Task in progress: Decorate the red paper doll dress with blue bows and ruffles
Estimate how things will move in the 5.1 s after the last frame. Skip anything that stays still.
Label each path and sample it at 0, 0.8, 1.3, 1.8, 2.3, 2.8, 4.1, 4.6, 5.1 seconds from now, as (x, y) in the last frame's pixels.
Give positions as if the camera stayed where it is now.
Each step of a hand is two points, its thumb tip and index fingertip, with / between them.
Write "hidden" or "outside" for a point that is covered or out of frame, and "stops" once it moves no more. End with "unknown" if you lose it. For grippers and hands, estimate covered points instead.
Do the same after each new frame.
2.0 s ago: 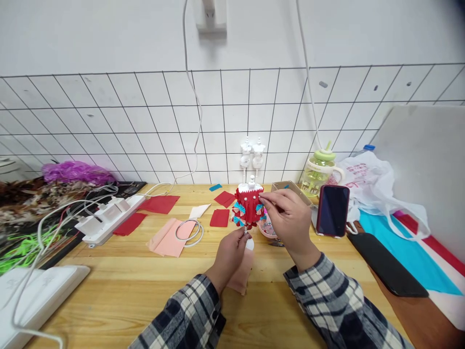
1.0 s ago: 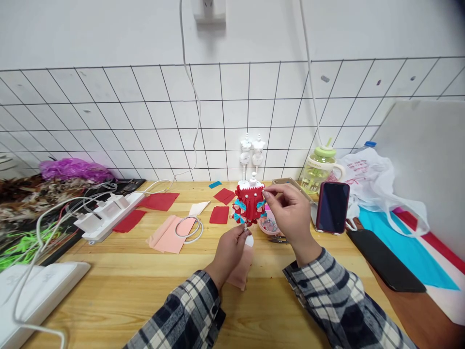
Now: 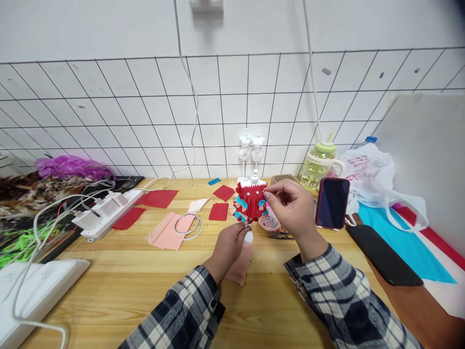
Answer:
mini mannequin in red dress with blue bows: (250, 203) (235, 198) (206, 169) (206, 161) (206, 158) stops
bare white mini mannequin: (244, 153) (244, 153) (244, 153) (244, 153) (244, 153) (244, 153) (238, 158) (230, 199) (236, 188)
small pink paper sheet: (240, 263) (239, 265) (228, 265) (226, 257) (222, 260) (220, 262) (224, 260) (249, 243) (242, 263)
left hand: (249, 228)/(252, 232) (243, 224)/(246, 217) (214, 195)/(217, 193) (211, 181)/(212, 181) (214, 179)/(214, 178) (202, 187)/(202, 187) (244, 174)/(244, 175) (237, 217)/(237, 216) (240, 206)/(242, 204)
right hand: (267, 193)/(266, 194) (248, 269)/(242, 260) (236, 301)/(231, 276) (238, 295)/(230, 265) (232, 275)/(227, 268) (232, 279)/(226, 268) (235, 293)/(229, 266) (254, 262)/(253, 253) (250, 280)/(252, 270)

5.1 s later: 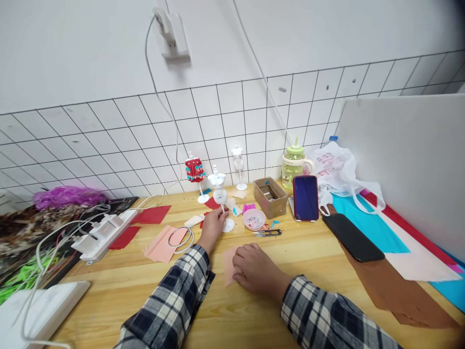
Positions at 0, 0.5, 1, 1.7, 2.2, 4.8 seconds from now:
small pink paper sheet: (232, 265) (234, 265) (235, 259) (240, 253) hidden (190, 237)
folded pink paper sheet: (165, 244) (165, 244) (167, 240) (171, 229) (236, 259) (170, 251)
left hand: (226, 213)/(229, 210) (229, 217)/(228, 210) (163, 245)/(156, 245) (169, 236)/(170, 229) (228, 254)/(231, 253) (251, 280)/(264, 277)
right hand: (237, 277)/(239, 268) (237, 272)/(235, 272) (239, 270)/(236, 264) (243, 257)/(240, 258) unknown

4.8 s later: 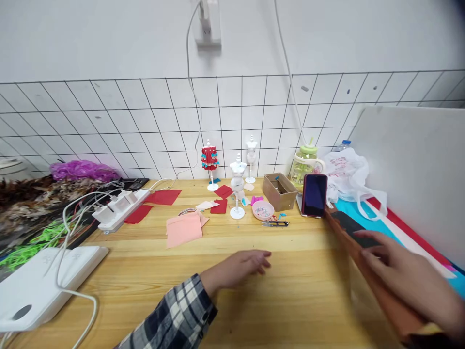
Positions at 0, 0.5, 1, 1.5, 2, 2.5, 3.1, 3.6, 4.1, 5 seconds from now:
long brown paper sheet: hidden (292, 269) (230, 270) (243, 274) (237, 276) (239, 275) (237, 275) (218, 248) (215, 257) (231, 258)
black smartphone: hidden (344, 237) (352, 238) (360, 242) stops
left hand: (265, 256)/(273, 257) (290, 284)/(294, 268) (189, 269)/(195, 267) (225, 277)/(224, 255) (185, 268)/(192, 256) (222, 260)/(227, 238) (204, 263)/(207, 249) (195, 282)/(193, 267) (243, 249)/(250, 252) (223, 255)/(219, 258)

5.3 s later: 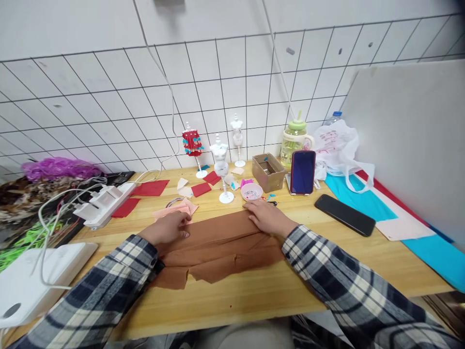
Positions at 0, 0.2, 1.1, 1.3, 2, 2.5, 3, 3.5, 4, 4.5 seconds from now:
long brown paper sheet: (218, 245) (219, 245) (222, 257) (220, 255) (208, 255) (217, 231) (211, 229) (204, 230) (209, 224) (197, 212)
left hand: (190, 233)/(191, 222) (188, 229)/(185, 225) (182, 252)/(189, 245) (194, 274)/(201, 254) (177, 266)/(191, 259) (216, 249)/(222, 234) (213, 233)/(218, 226) (212, 226)/(216, 219) (226, 233)/(244, 242) (203, 208)/(210, 203)
right hand: (252, 218)/(245, 210) (252, 217)/(250, 212) (271, 240)/(269, 238) (271, 242)/(269, 239) (277, 266)/(267, 263) (262, 216)/(257, 210) (265, 204)/(266, 208) (236, 229)/(225, 242) (247, 206)/(245, 202) (267, 207)/(255, 200)

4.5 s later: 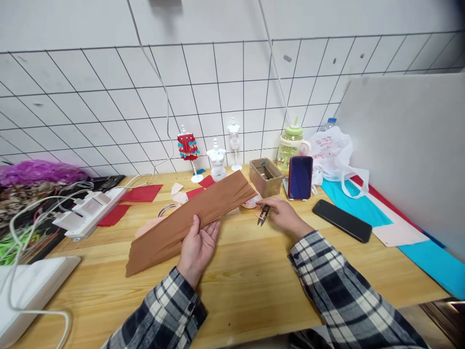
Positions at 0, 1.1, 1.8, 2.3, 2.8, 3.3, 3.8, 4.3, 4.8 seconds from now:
long brown paper sheet: (193, 221) (200, 226) (204, 226) (205, 227) (207, 226) (207, 226) (207, 227) stops
black thread snips: (264, 214) (240, 247) (239, 246) (240, 246) (239, 244) (240, 245) (240, 247) (242, 244) (241, 232)
left hand: (200, 216)/(207, 211) (215, 220)/(215, 217) (221, 222)/(224, 220) (222, 223)/(227, 219) (221, 223)/(227, 218) (222, 223)/(227, 218) (224, 224)/(229, 220) (227, 227)/(233, 224) (229, 227)/(236, 224)
right hand: (266, 214)/(253, 206) (233, 232)/(231, 242) (234, 230)/(233, 240) (235, 230)/(235, 240) (234, 231)/(236, 242) (234, 232)/(237, 242) (237, 231)/(235, 241) (239, 227)/(238, 239) (240, 228)/(243, 242)

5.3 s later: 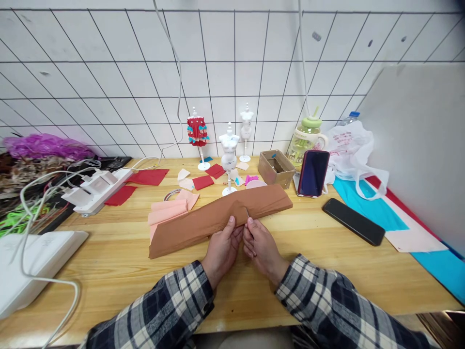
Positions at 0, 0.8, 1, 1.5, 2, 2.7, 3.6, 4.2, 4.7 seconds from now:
long brown paper sheet: (217, 218) (216, 213) (218, 222) (235, 226) (234, 221) (234, 219) stops
black thread snips: (248, 222) (269, 211) (278, 206) (277, 206) (278, 204) (261, 223) (256, 221) stops
left hand: (236, 217)/(243, 214) (234, 219)/(238, 214) (257, 260)/(263, 253) (244, 214)/(252, 206) (241, 217)/(246, 211) (240, 214)/(243, 209) stops
right hand: (248, 217)/(249, 232) (256, 211)/(261, 212) (262, 208)/(268, 208) (263, 219)/(265, 209) (267, 207)/(271, 202) (259, 215)/(261, 230) (254, 216)/(256, 229) stops

